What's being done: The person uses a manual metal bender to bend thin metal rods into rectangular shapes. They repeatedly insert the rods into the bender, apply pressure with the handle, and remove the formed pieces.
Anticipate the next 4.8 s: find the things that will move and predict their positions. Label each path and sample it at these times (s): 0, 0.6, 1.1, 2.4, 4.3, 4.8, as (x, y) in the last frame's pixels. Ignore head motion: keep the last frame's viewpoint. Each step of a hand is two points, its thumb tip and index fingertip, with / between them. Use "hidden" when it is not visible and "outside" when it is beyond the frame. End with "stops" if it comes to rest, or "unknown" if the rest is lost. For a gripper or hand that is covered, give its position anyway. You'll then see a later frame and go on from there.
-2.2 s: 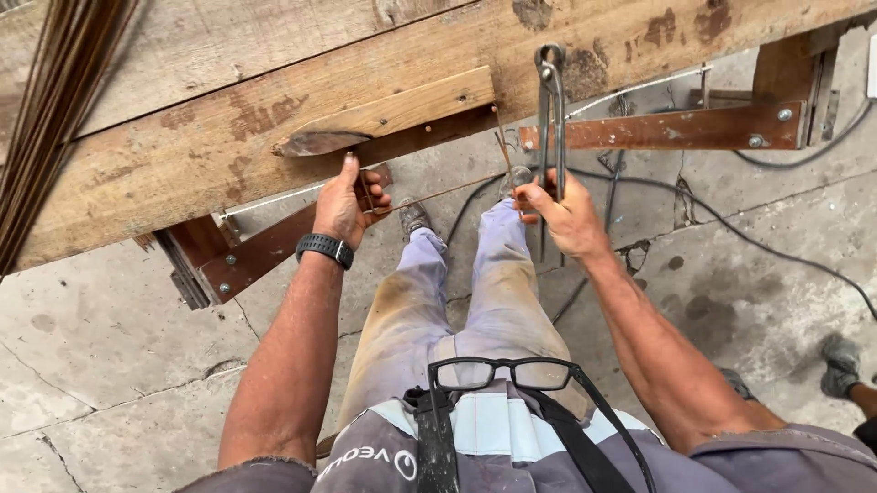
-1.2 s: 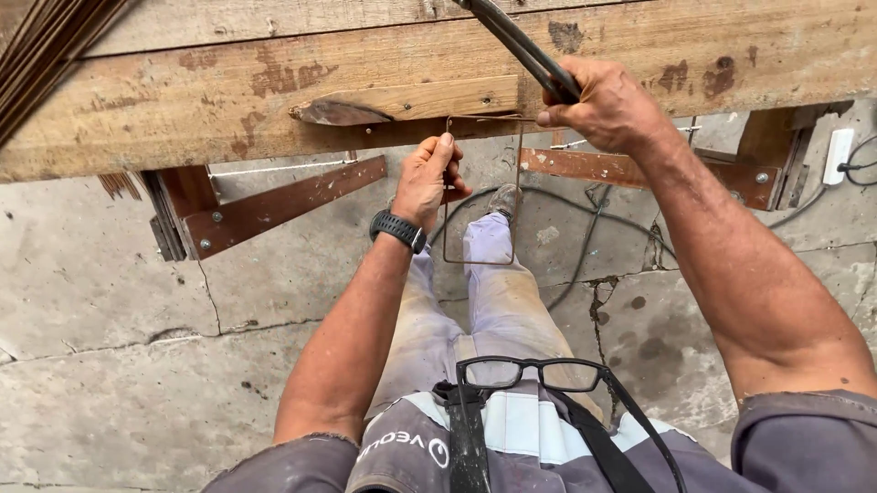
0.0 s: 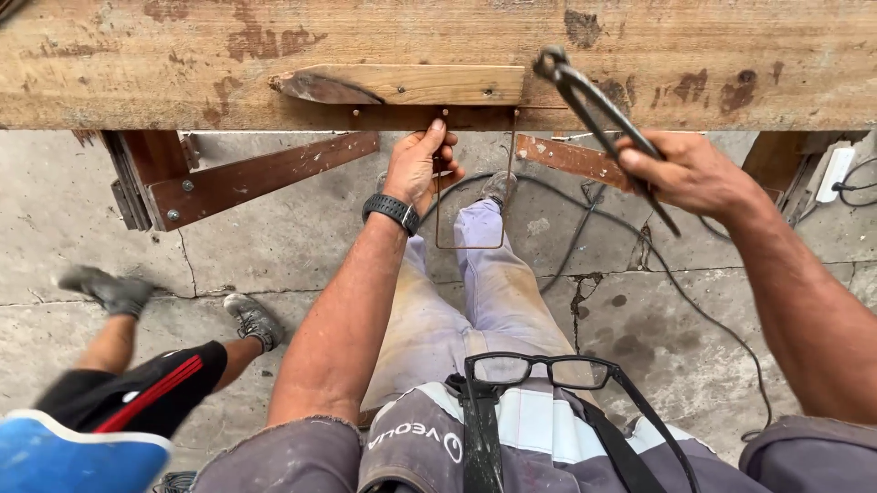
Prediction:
long steel pincers: (606, 134) (602, 156) (576, 176) (520, 227) (643, 431) (627, 355)
thin rusty metal rod: (474, 178) (476, 169) (481, 174) (473, 192) outside hidden
left hand: (442, 120)/(453, 141) (435, 125)/(447, 146) (439, 123)/(451, 142) (454, 244)/(453, 230) outside (750, 204)/(719, 194)
right hand: (628, 160)/(617, 166) (634, 166)/(611, 178) (587, 234)/(594, 232) (505, 261)/(497, 252) (623, 445)/(614, 447) unknown

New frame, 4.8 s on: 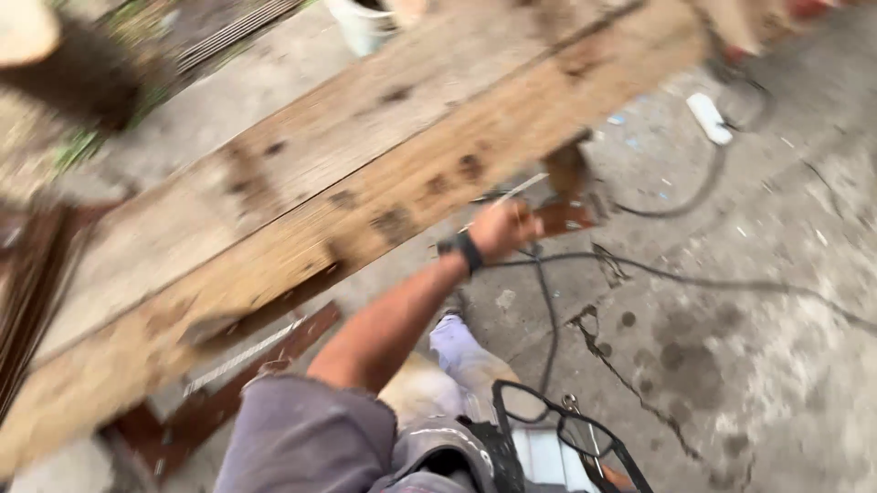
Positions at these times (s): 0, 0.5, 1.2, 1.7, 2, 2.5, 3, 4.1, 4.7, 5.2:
long steel pincers: (598, 381) (554, 328) (528, 362) (492, 380) (440, 316) (400, 276) (394, 277) (427, 275) (448, 286) (451, 278)
thin rusty metal rod: hidden hidden hidden (132, 315) (163, 358) (188, 371) (177, 369) (205, 355) (212, 351) (217, 350)
left hand: (542, 225)/(523, 229) (55, 342)/(40, 340) (62, 342)/(47, 341) (126, 327)/(128, 315) (224, 326)/(221, 324) (246, 333)/(240, 332) (237, 329)/(231, 327) (222, 355)/(180, 338) (208, 353)/(182, 345) (203, 359)/(178, 348)

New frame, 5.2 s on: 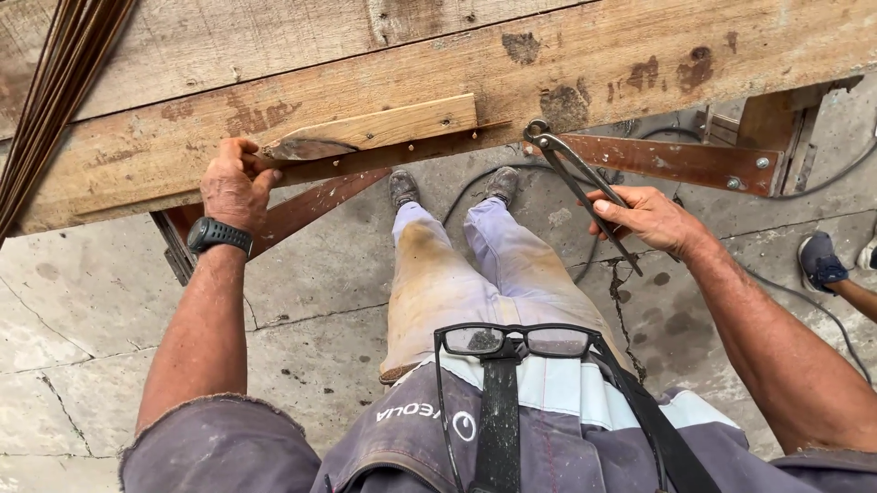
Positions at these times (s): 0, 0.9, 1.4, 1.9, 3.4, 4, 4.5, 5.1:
long steel pincers: (585, 189) (572, 168) (548, 178) (459, 227) (481, 256) (472, 195) (575, 203) (590, 73)
thin rusty metal rod: (292, 167) (288, 175) (279, 174) (263, 168) hidden (262, 120) (514, 242) (543, 122)
left hand: (275, 172)/(253, 151) (277, 176)/(259, 159) (267, 176)/(254, 150) (280, 168)/(263, 149) (223, 116)/(225, 108) (416, 236)/(428, 230) (267, 201)/(297, 201) (328, 167)/(335, 175)
right hand: (596, 205)/(587, 201) (591, 175)/(567, 184) (553, 238)/(555, 221) (423, 251)/(431, 249) (481, 283)/(465, 228) (453, 236)/(457, 230) (573, 241)/(581, 235) (593, 108)/(605, 109)

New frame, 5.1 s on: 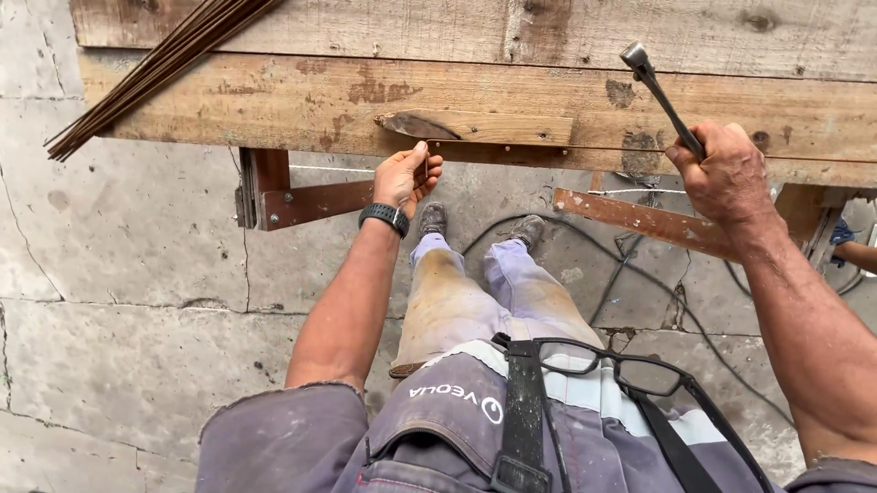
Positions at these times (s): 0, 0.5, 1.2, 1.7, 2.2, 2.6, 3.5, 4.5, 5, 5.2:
long steel pincers: (677, 120) (668, 137) (648, 201) (629, 205) (542, 238) (514, 221) (555, 242) (624, 209) (616, 120) (622, 121)
thin rusty metal rod: (630, 149) (641, 153) (637, 157) (627, 160) (565, 177) (558, 180) (557, 187) (554, 160) (582, 152) (584, 153)
left hand: (426, 144)/(428, 154) (435, 145)/(442, 166) (432, 148)/(436, 169) (429, 149)/(433, 171) (431, 147)/(437, 170) (433, 144)/(440, 167) (434, 141)/(442, 167) (417, 180)/(440, 191) (491, 159)/(500, 174) (498, 159)/(507, 177)
right hand: (672, 150)/(682, 153) (671, 161)/(686, 172) (654, 200)/(631, 209) (631, 223)/(637, 237) (514, 251)/(517, 254) (479, 224)/(485, 227) (528, 253)/(518, 244) (601, 241)/(611, 249) (620, 155)/(631, 158) (621, 158)/(631, 154)

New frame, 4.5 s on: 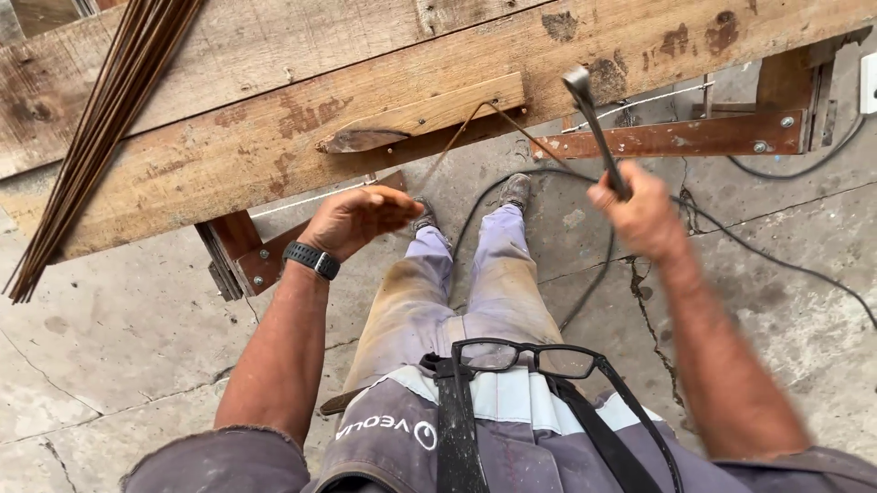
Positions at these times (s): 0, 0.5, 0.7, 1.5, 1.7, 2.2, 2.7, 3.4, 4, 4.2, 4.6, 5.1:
long steel pincers: (603, 148) (564, 58) (570, 55) (635, 142) (619, 139) (619, 119) (593, 155) (543, 197) (541, 199) (540, 201) (515, 205) (492, 199)
thin rusty metal rod: (514, 125) (539, 105) (542, 103) (540, 106) (535, 109) (527, 111) (527, 117) (524, 131) (523, 135) (523, 135) (519, 134) (513, 140)
left hand: (379, 198)/(408, 200) (449, 146)/(464, 157) (456, 142)/(471, 157) stops
right hand: (591, 190)/(604, 193) (580, 93)/(593, 92) (582, 94)/(591, 86) (660, 156)/(632, 162) (646, 147)/(618, 159) (641, 122)/(653, 147) (616, 216)/(629, 202) (549, 231)/(530, 241) (546, 237)/(521, 243) (543, 236)/(523, 249) (494, 244)/(487, 258) (461, 235)/(451, 242)

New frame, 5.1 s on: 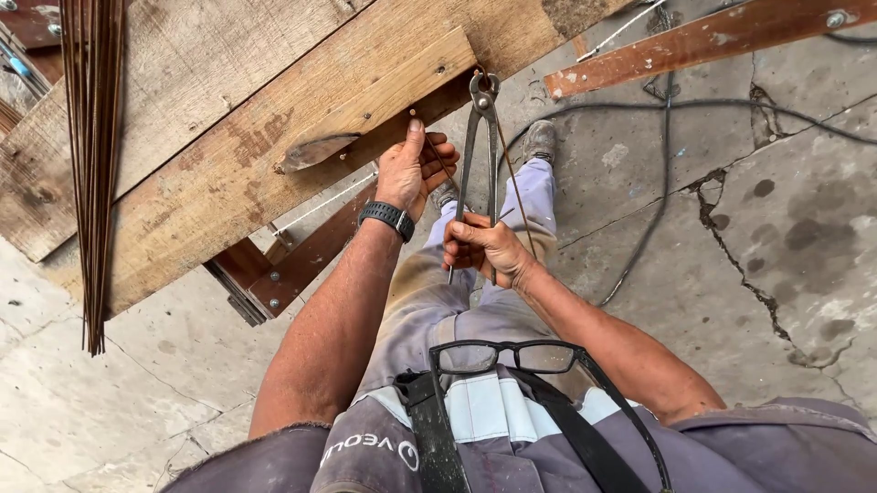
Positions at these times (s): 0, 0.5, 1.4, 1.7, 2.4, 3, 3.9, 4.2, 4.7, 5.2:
long steel pincers: (478, 175) (594, 139) (573, 153) (601, 120) outside outside (609, 58) (606, 56) (578, 100) (489, 176)
thin rusty metal rod: (486, 103) (488, 119) (490, 131) (486, 138) (398, 158) (425, 142) (429, 145) (429, 149) (429, 144) (432, 139)
left hand: (416, 119)/(442, 137) (415, 118)/(450, 156) (427, 131)/(449, 160) (438, 133)/(451, 152) (324, 176)/(348, 190) (349, 155)/(381, 169) (347, 159)/(371, 180) (346, 160)/(371, 179) (347, 155)/(376, 176) (345, 156)/(381, 173)
right hand: (451, 223)/(443, 232) (566, 200)/(572, 198) (547, 203)/(551, 207) (576, 187)/(584, 182) (537, 30)/(551, 29) (550, 5)/(572, 8) (645, 60)/(618, 83) (637, 68)/(657, 85) (623, 170)/(626, 159) (460, 240)/(466, 231)

